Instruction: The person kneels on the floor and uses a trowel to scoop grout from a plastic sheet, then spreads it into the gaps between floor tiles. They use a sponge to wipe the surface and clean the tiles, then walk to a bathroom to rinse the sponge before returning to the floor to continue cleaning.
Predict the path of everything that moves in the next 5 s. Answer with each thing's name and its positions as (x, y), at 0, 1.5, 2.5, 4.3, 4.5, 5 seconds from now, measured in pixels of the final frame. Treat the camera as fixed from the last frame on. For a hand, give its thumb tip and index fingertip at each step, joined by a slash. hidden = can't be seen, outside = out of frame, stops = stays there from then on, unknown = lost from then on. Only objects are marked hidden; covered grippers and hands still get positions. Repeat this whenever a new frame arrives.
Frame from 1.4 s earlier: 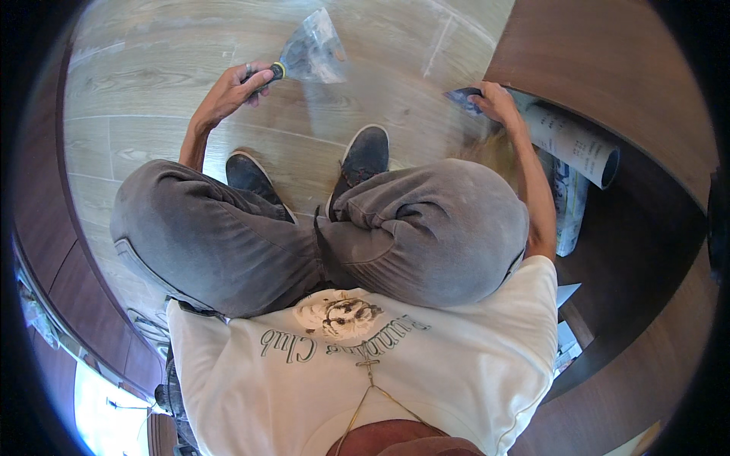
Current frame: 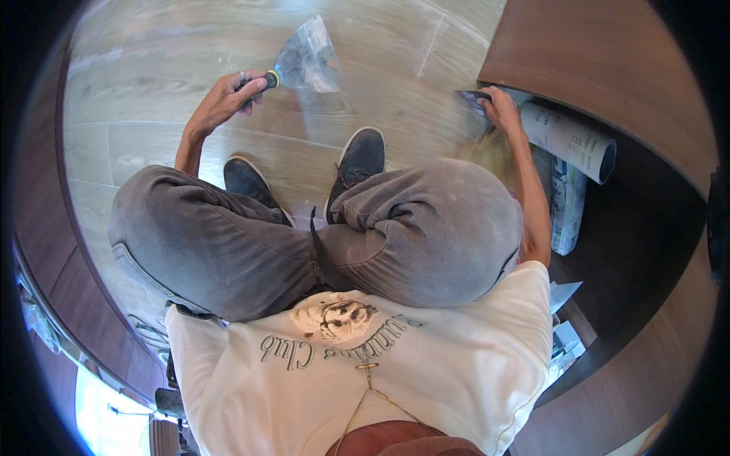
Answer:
wide metal putty knife with black and yellow handle: (299, 64) (297, 64) (296, 50) (256, 43) (247, 47) (217, 49)
small dark flat scraper: (472, 100) (419, 78) (422, 74) (367, 43) (368, 53) (357, 49)
left hand: (263, 81)/(267, 86) (267, 78)/(273, 83) (265, 74)/(274, 74) (219, 72)/(231, 74) (212, 79)/(225, 77) (193, 83)/(205, 78)
right hand: (477, 103)/(477, 94) (430, 72)/(428, 64) (426, 70)/(426, 63) (365, 49)/(360, 38) (368, 48)/(365, 39) (363, 40)/(358, 32)

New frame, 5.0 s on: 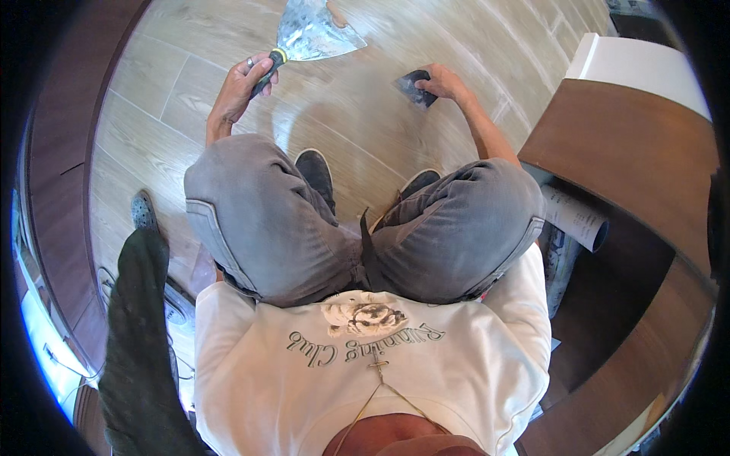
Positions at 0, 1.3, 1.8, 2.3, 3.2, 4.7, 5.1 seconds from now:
wide metal putty knife with black and yellow handle: (308, 36) outside (110, 102) (140, 154) (171, 84) hidden hidden
small dark flat scraper: (416, 88) outside (112, 105) (134, 145) (151, 90) hidden hidden
square mixing board with brown grout: hidden (235, 315) (235, 315) (235, 315) (235, 315) (230, 282) (198, 265)
clear plastic cup: hidden hidden (388, 310) (388, 310) (209, 355) outside outside
long wooden stick: hidden (449, 294) (449, 294) (449, 294) (449, 294) (449, 294) (452, 277)
left hand: (273, 58)/(282, 59) outside (123, 129)/(119, 123) (416, 275)/(426, 283) (256, 295)/(255, 297) (293, 295)/(299, 301) (397, 279)/(396, 289)
right hand: (425, 81)/(422, 73) outside (98, 120)/(108, 122) (127, 160)/(136, 160) (143, 99)/(151, 97) (172, 193)/(172, 195) (134, 164)/(135, 166)

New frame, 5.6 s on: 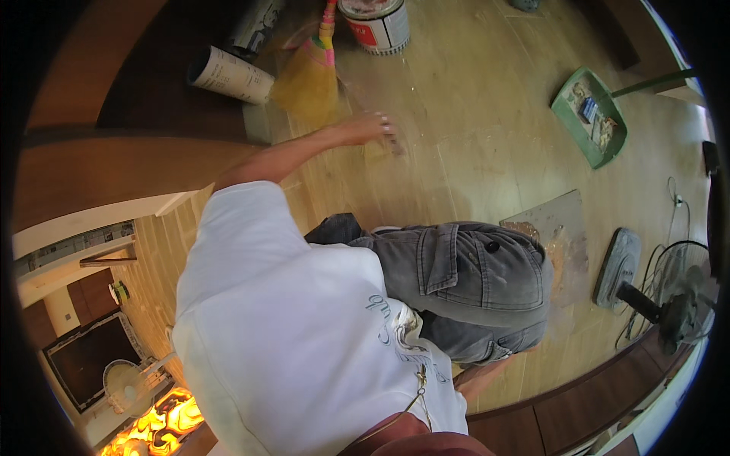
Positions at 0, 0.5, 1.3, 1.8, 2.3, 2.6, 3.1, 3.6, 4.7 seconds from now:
long wooden stick: (367, 114) (342, 155) stops
paintbrush with blue and yellow handle: (378, 129) (381, 138) (360, 197) stops
left hand: (379, 137)/(393, 134) (374, 120)/(359, 111) (423, 203)/(423, 169) (248, 381)/(247, 337) (205, 364)/(234, 252) unknown
right hand: (501, 347)/(505, 345) (527, 330)/(533, 330) (585, 343)/(590, 336) (468, 431)/(489, 413) unknown

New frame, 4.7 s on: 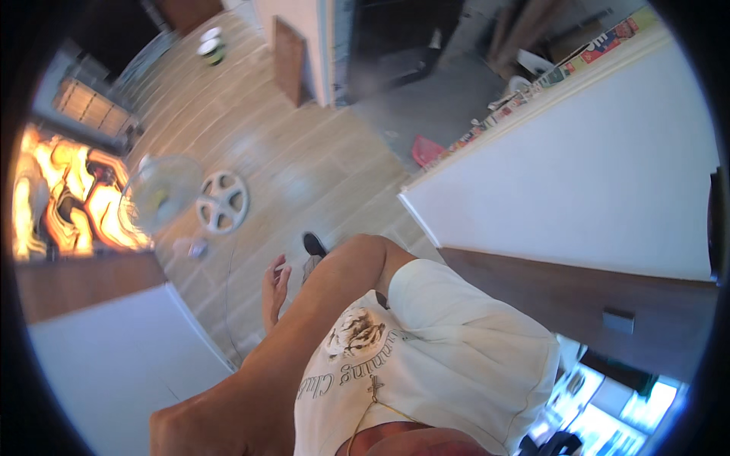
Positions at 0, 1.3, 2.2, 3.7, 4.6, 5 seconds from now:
crumpled white rag: hidden (587, 136) (587, 136) (495, 97) (460, 382) (509, 388)
left hand: (289, 268)/(284, 257) (229, 60)/(233, 61) (491, 58)/(498, 67) (499, 95)/(509, 108) (459, 357)/(469, 360) (478, 351)/(488, 342)

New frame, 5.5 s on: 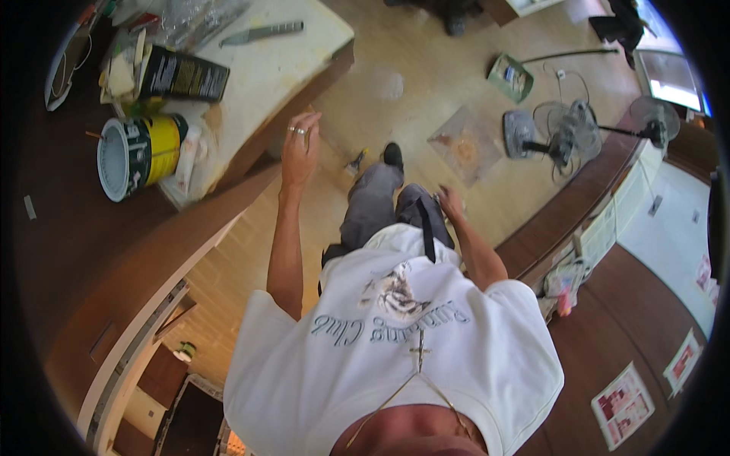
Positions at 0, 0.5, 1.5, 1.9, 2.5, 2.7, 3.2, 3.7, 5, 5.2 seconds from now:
left hand: (315, 130)/(318, 118) (303, 57)/(305, 46) (291, 61)/(290, 51) (288, 60)/(287, 50) (287, 56)/(287, 47) (282, 59)/(283, 51) (284, 61)/(285, 52) (271, 92)/(263, 97) (285, 88)/(277, 92) (279, 87)/(271, 93)
right hand: (438, 191)/(440, 183) (473, 175)/(472, 171) (473, 112)/(470, 112) (478, 127)/(474, 127) (458, 105)/(456, 107) (445, 76)/(442, 80) (499, 94)/(493, 96) outside/(488, 2) outside outside

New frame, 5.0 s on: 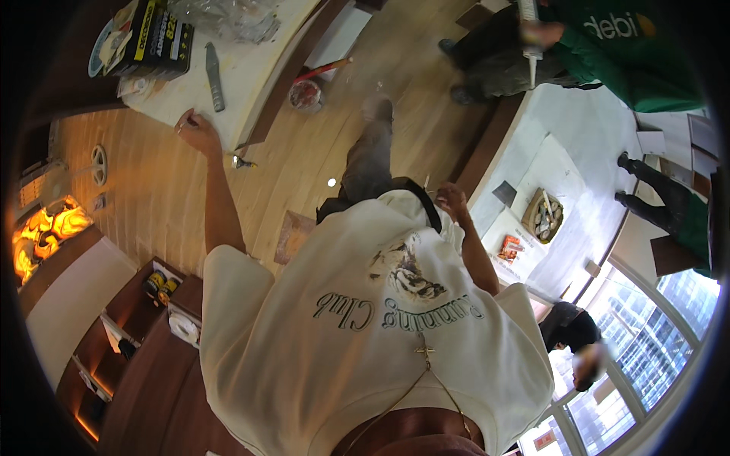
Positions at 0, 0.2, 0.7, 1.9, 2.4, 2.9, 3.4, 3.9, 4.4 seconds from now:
left hand: (194, 116)/(192, 111) (192, 113)/(190, 107) (193, 111)/(191, 106) (206, 95)/(202, 90) (193, 113)/(189, 110) stops
right hand: (442, 185)/(439, 183) (442, 184)/(437, 180) (440, 199)/(438, 195) (441, 129)/(439, 123) (365, 76)/(363, 57) (454, 202)/(450, 201) (441, 158)/(439, 158) (423, 196)/(421, 196) (422, 186)/(420, 183)

